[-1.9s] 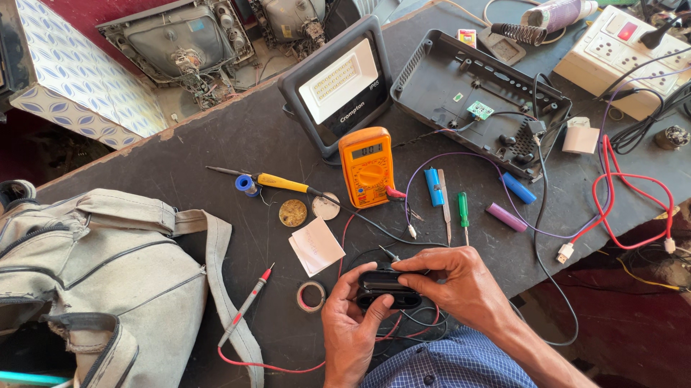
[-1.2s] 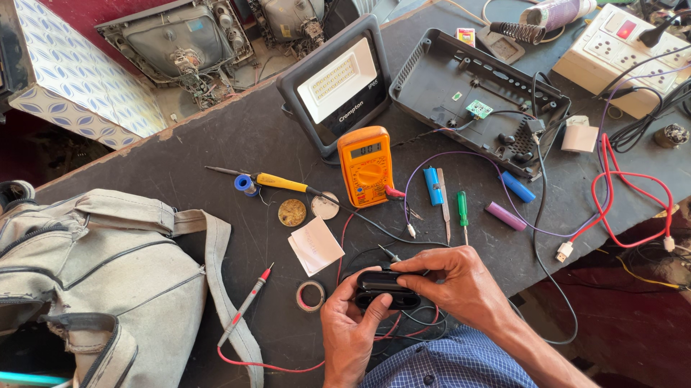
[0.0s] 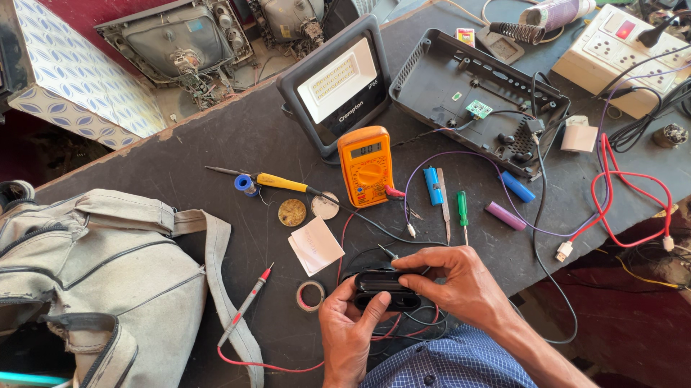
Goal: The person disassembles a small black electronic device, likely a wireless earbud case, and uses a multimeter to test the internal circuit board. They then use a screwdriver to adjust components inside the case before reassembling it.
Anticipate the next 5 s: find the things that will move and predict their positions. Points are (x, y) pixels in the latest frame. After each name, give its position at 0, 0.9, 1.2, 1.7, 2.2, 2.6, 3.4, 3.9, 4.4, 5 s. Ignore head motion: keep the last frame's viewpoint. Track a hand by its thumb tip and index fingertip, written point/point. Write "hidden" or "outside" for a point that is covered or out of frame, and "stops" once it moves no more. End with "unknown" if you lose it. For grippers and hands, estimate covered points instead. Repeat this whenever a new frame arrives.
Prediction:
black earbud case: (387, 290) (380, 281) (375, 283) (365, 284) stops
green-handled screwdriver: (464, 217) (464, 217) (464, 217) (464, 217) (481, 207) (458, 291) (457, 298) (455, 298) (451, 301) (449, 300)
left hand: (387, 291)/(384, 278) (377, 285)/(373, 272) (372, 285)/(370, 274) (360, 288)/(357, 276) (364, 286)/(360, 275) (364, 286)/(361, 273) (366, 288)/(364, 277) stops
right hand: (403, 283)/(393, 262) (417, 296)/(415, 279) (431, 272)/(431, 262) (470, 218)/(471, 211) (471, 225)/(470, 215) (432, 285)/(441, 272) (429, 291)/(437, 279) (427, 293)/(435, 280) stops

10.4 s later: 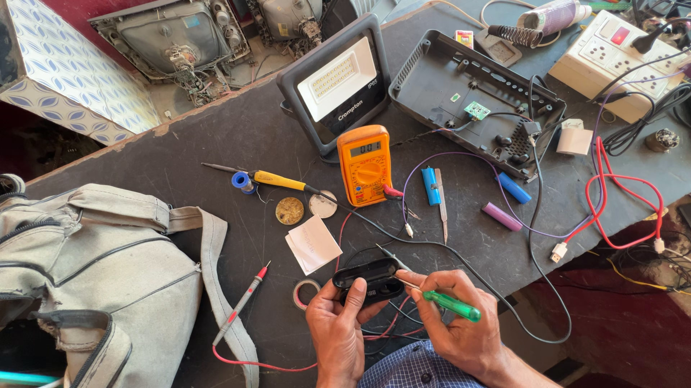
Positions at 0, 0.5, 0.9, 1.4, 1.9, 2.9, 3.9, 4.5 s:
green-handled screwdriver: (441, 300) (440, 299) (442, 299) (464, 284) (414, 266) (407, 251) stops
left hand: (358, 280)/(365, 274) (356, 276)/(366, 272) (358, 276)/(367, 272) (356, 277)/(366, 275) (357, 277)/(365, 274) (340, 281)/(343, 269) (342, 276)/(349, 270) (341, 274)/(350, 268)
right hand: (416, 293)/(427, 285) (415, 293)/(426, 285) (417, 293)/(427, 286) (434, 280)/(441, 270) (418, 277)/(419, 254) (440, 221)/(443, 214) (441, 215)/(438, 207) (447, 221)/(451, 215)

